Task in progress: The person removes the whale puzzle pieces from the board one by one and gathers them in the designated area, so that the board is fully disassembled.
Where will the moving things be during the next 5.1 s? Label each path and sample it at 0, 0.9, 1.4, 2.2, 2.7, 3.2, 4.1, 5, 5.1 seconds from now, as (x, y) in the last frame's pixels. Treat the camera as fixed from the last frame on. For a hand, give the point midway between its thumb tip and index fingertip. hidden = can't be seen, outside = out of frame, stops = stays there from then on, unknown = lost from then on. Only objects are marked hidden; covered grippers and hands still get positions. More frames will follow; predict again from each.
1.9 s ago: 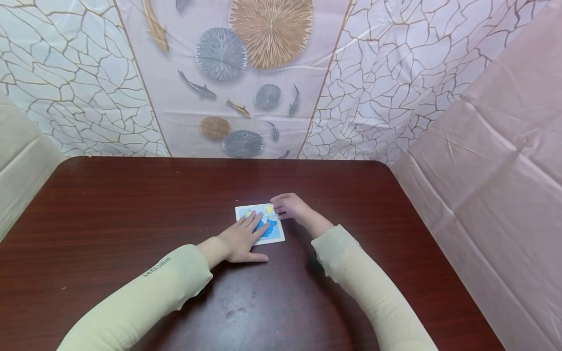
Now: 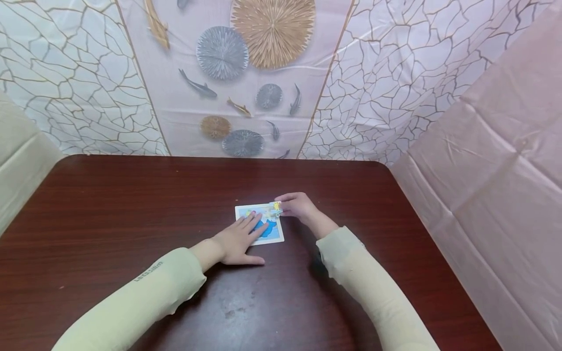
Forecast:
puzzle piece with yellow figure: (276, 208) (295, 206) (314, 205) (334, 209) (333, 212) stops
left hand: (273, 240) (263, 248) unknown
right hand: (282, 202) (303, 200) (322, 200) (343, 204) (341, 205) (327, 198) (278, 202) (271, 204) (271, 204)

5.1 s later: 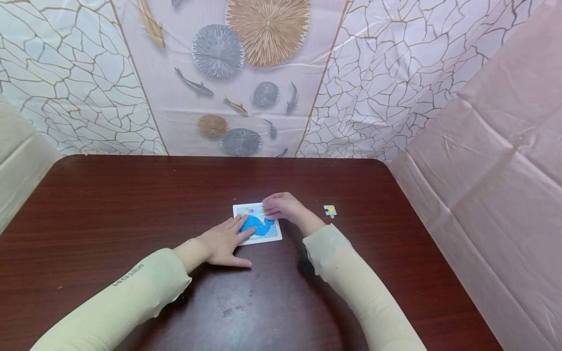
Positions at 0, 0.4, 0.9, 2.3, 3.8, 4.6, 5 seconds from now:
puzzle piece with purple spot: (254, 211) (254, 211) (254, 210) (260, 208) (303, 199) (315, 209) (314, 210)
right hand: (268, 203) (267, 203) (267, 204) (271, 203) (314, 195) (326, 205) (324, 205)

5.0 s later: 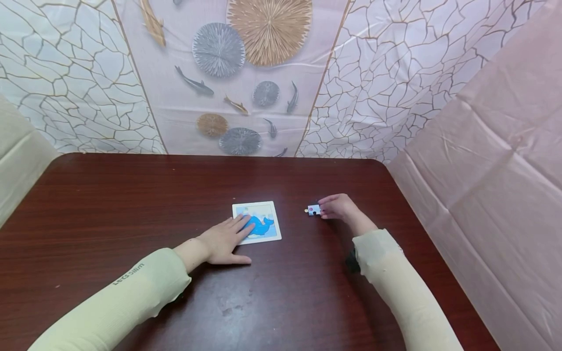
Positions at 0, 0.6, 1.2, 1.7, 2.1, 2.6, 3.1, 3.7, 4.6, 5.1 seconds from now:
right hand: (324, 205) (324, 200) (301, 195) (276, 198) (263, 200) (254, 202) (252, 202) (256, 200) (254, 202) (252, 204)

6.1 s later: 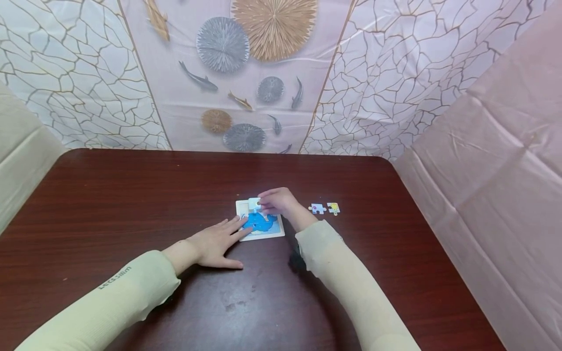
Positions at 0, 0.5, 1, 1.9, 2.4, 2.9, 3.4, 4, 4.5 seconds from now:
pale blue corner puzzle piece: (255, 205) (267, 201) (279, 199) (295, 197) (297, 204) stops
left hand: (255, 245) (257, 244) (269, 247) (270, 249) unknown
right hand: (264, 198) (277, 196) (288, 195) (304, 192) (306, 199) (305, 200) (304, 195) (282, 202) (279, 204)

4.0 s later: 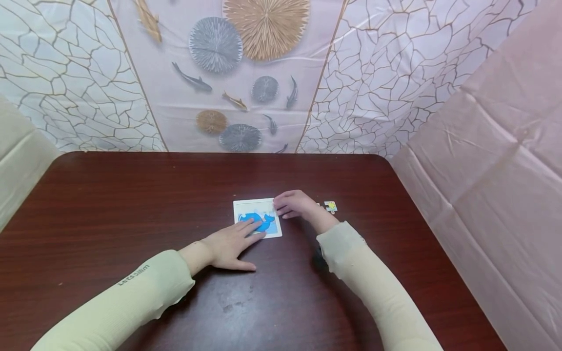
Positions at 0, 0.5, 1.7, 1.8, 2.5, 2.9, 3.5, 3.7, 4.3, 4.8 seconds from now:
whale tail puzzle piece: (270, 218) (270, 218) (270, 218) (270, 218) (270, 217) (271, 218) (285, 215) (291, 215) (312, 216) (331, 214)
right hand: (279, 202) (276, 204) (273, 205) (273, 204) (272, 209) (277, 211) (291, 208) (297, 209) (319, 209) (337, 207)

